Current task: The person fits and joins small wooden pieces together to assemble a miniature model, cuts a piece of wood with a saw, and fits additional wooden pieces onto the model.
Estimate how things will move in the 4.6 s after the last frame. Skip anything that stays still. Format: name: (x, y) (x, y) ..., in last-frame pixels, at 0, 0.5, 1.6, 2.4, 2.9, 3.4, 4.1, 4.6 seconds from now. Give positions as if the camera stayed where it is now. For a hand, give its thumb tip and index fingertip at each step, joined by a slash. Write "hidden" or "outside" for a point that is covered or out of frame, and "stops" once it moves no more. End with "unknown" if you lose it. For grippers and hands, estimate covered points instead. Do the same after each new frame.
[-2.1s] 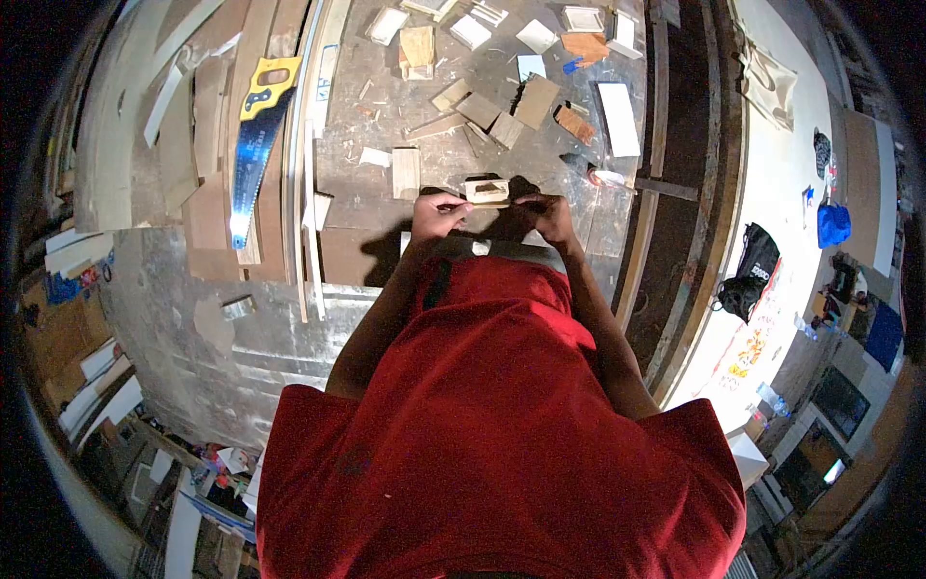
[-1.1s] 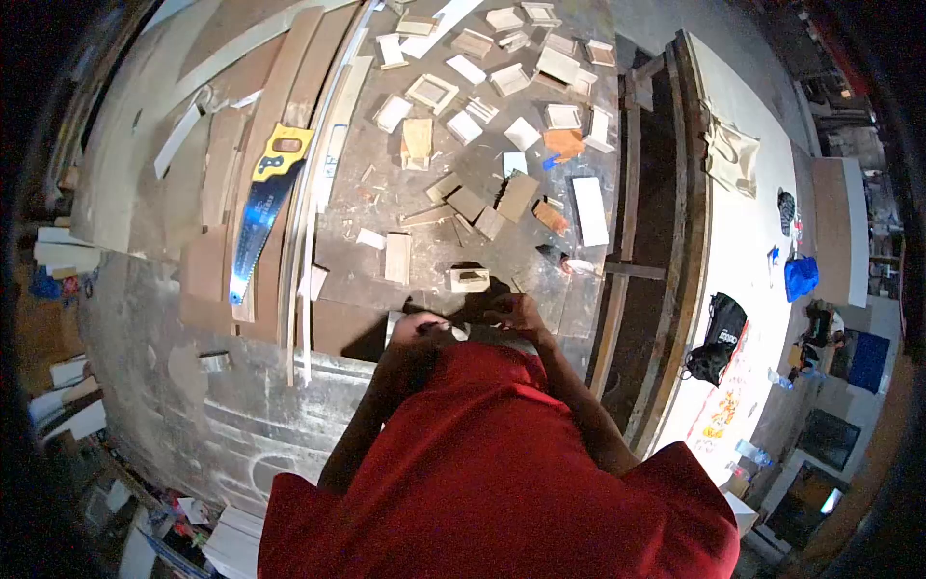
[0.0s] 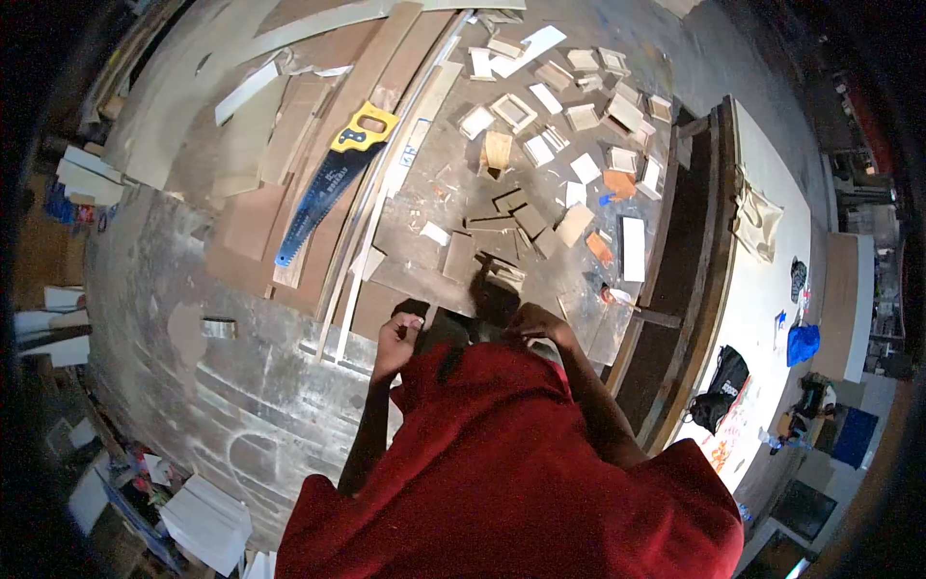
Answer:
hand saw with yellow handle: (333, 177) (336, 176) (852, 317) (629, 352) (622, 331) (621, 329) (653, 361) (637, 357)
thin wooden strip: (405, 330) hidden (662, 375) (636, 346) (636, 347) (640, 347) hidden hidden
left hand: (418, 321)/(419, 323) (379, 306)/(381, 309) (658, 380)/(658, 373) (632, 346)/(637, 344) (634, 345)/(636, 342) (639, 337)/(651, 329) (630, 322)/(637, 313) (637, 322)/(641, 312)
right hand: (517, 319)/(513, 326) (373, 124)/(390, 106) (831, 382)/(831, 376) (646, 366)/(647, 366) (630, 347)/(636, 349) (629, 346)/(637, 345) (681, 376)/(671, 384) (668, 380)/(658, 382)

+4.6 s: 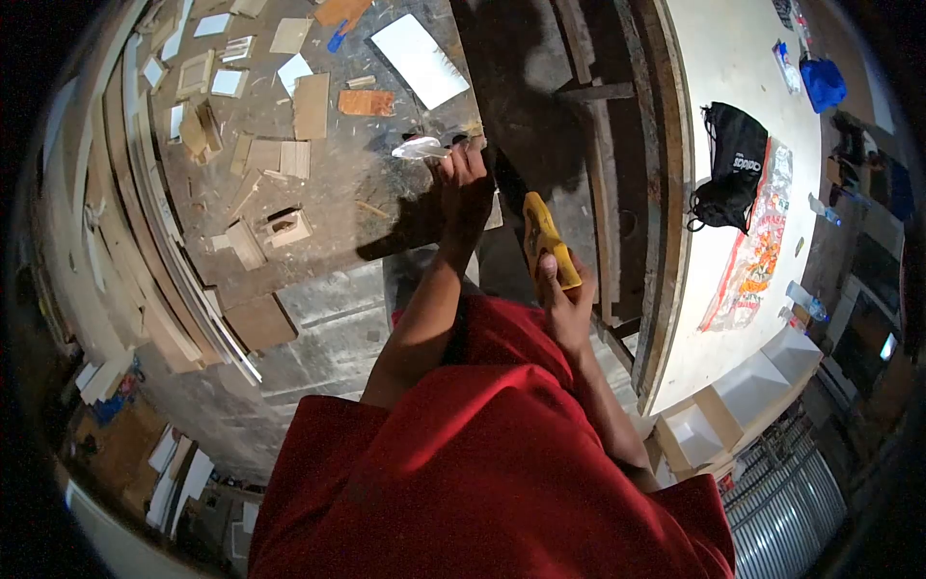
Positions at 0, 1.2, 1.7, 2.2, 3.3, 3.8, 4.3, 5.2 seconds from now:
hand saw with yellow handle: (524, 203) (512, 191) (514, 176) (509, 173) (510, 195) (514, 194) (520, 193) (499, 176)
left hand: (481, 160)/(479, 141) (475, 158)/(471, 136) (477, 161)/(472, 143) (479, 161)/(470, 142) (473, 157)/(466, 143) (476, 155)/(469, 143) (472, 152)/(464, 140) (474, 155)/(462, 133)
right hand: (545, 258)/(540, 259) (535, 237)/(534, 254) (522, 228)/(520, 234) (519, 226)/(519, 230) (534, 266)/(537, 245) (540, 268)/(531, 250) (540, 247)/(543, 254) (514, 229)/(517, 232)

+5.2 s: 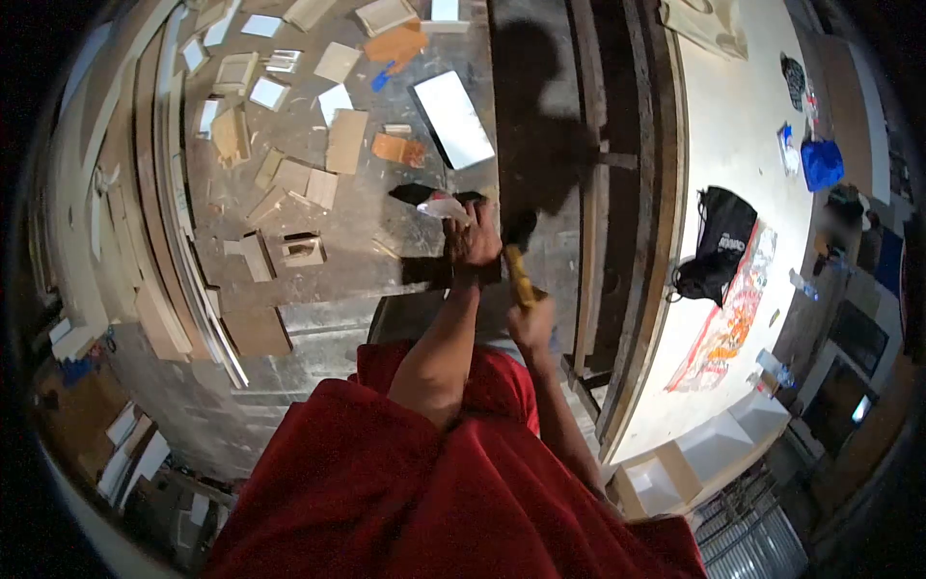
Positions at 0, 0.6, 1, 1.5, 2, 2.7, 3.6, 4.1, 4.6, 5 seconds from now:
hand saw with yellow handle: (511, 249) (539, 265) (534, 268) (548, 255) (522, 248) (531, 286) (526, 253) (530, 250) (531, 256) (549, 264)
left hand: (491, 224)/(484, 201) (488, 225)/(485, 208) (486, 227)/(486, 212) (494, 228)/(488, 211) (490, 225)/(487, 210) (488, 228)/(486, 209) (495, 230)/(488, 224) (501, 228)/(497, 213) (491, 230)/(488, 219) (488, 233)/(493, 221)
right hand: (516, 298)/(518, 300) (546, 312)/(538, 325) (538, 318)/(531, 329) (559, 304)/(550, 319) (518, 289)/(513, 298) (536, 324)/(531, 332) (530, 287)/(522, 304) (530, 285)/(524, 298) (523, 300)/(517, 313) (532, 295)/(532, 301)

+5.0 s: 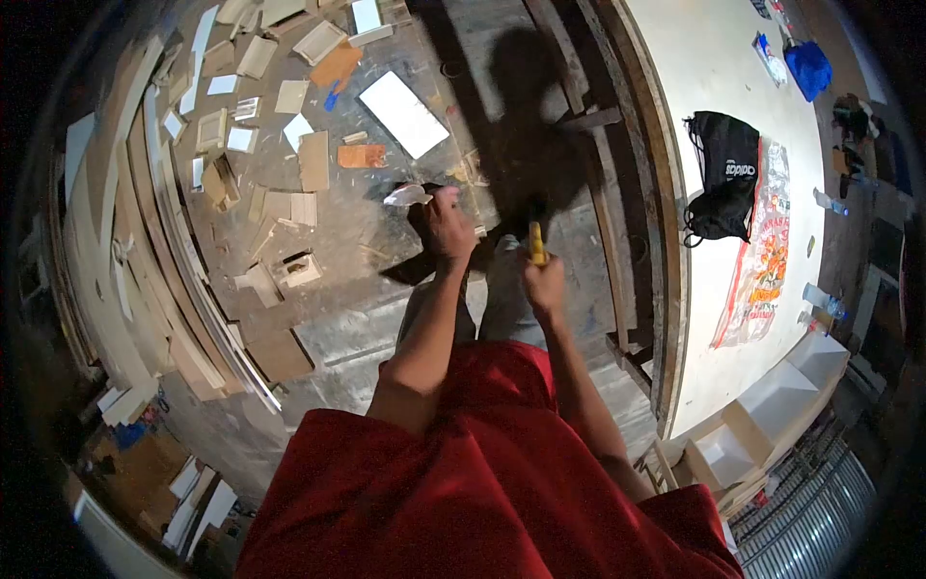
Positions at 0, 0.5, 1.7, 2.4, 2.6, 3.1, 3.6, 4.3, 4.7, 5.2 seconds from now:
hand saw with yellow handle: (534, 224) (499, 192) (517, 225) (513, 221) (506, 232) (511, 258) (528, 244) (515, 249) (501, 251) (502, 246)
thin wooden strip: hidden hidden (494, 267) (496, 279) (499, 284) (505, 288) (501, 273) (512, 293) (501, 292) (484, 275)
left hand: (456, 206)/(456, 192) (454, 201)/(453, 195) (494, 273)/(490, 269) (496, 284)/(493, 281) (500, 289)/(495, 288) (507, 290)/(506, 287) (503, 281)/(496, 278) (509, 300)/(505, 295) (493, 294)/(492, 296) (482, 276)/(480, 273)
right hand: (524, 260)/(528, 267) (484, 229)/(493, 231) (519, 261)/(524, 259) (517, 273)/(518, 260) (519, 272)/(522, 262) (524, 278)/(518, 286) (523, 279)/(526, 279) (530, 279)/(528, 284) (517, 274)/(514, 283) (506, 277)/(512, 276)

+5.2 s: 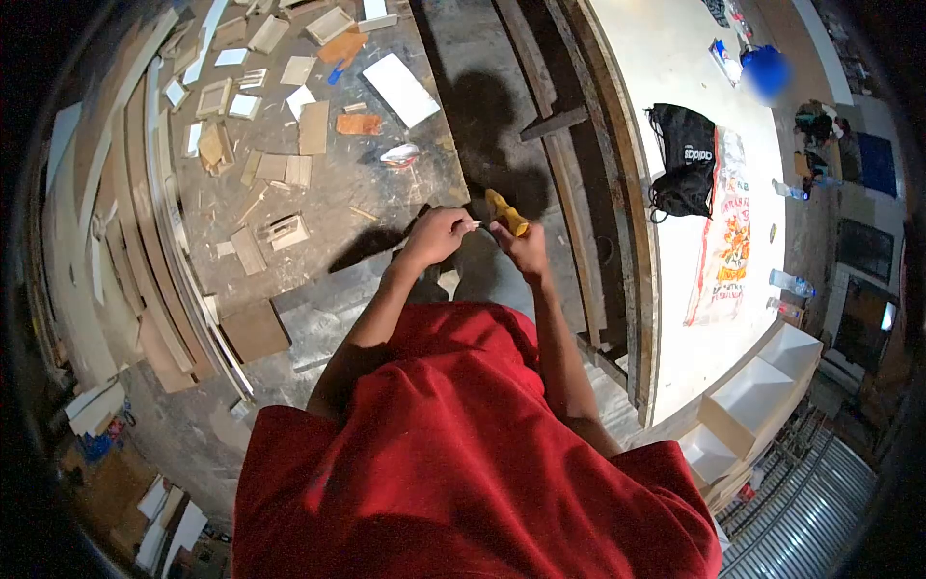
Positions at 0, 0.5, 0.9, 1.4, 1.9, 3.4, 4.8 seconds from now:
hand saw with yellow handle: (489, 198) (489, 197) (495, 203) (518, 191) (534, 150) (185, 271) (167, 284)
thin wooden strip: (473, 224) (482, 227) (487, 218) (493, 207) (499, 196) (243, 399) (230, 387)
left hand: (471, 224)/(468, 224) (480, 224)/(478, 224) (485, 225)/(481, 226) (506, 221)/(500, 223) (500, 195)/(499, 200) (243, 404)/(247, 398) (229, 390)/(230, 387)
right hand: (493, 226)/(498, 228) (493, 226)/(498, 224) (505, 228)/(502, 222) (516, 222)/(519, 218) (546, 176)/(552, 178) (128, 247)/(150, 233) (125, 256)/(123, 236)

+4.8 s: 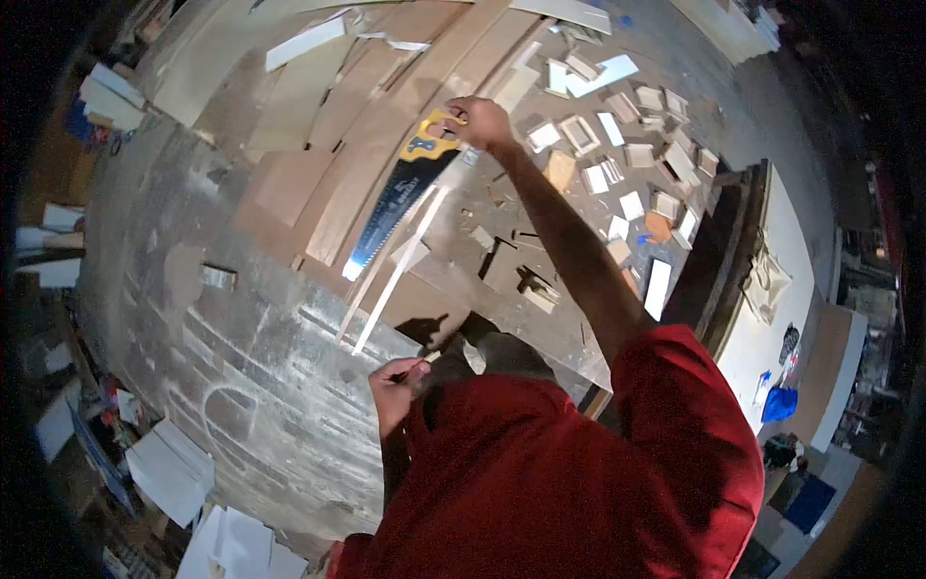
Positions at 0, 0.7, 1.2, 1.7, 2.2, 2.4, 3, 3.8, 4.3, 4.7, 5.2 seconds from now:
thin wooden strip: (424, 362) (578, 356) (614, 364) (673, 389) (696, 407) (698, 412) (688, 401) (731, 397) (735, 400) (736, 405) (709, 393)
left hand: (424, 365)/(421, 361) (576, 354)/(574, 346) (603, 364)/(604, 352) (658, 392)/(663, 382) (687, 406)/(691, 399) (692, 409)/(697, 405) (685, 404)/(688, 399) (732, 402)/(733, 393) (734, 407)/(737, 394) (735, 414)/(742, 397) (707, 387)/(714, 375)
right hand: (440, 125)/(452, 108) (588, 370)/(589, 361) (630, 379)/(633, 364) (685, 399)/(690, 390) (706, 409)/(708, 408) (707, 413)/(707, 413) (696, 400)/(695, 387) (731, 409)/(731, 407) (740, 417)/(727, 418) (731, 426)/(727, 422) (683, 372)/(694, 363)

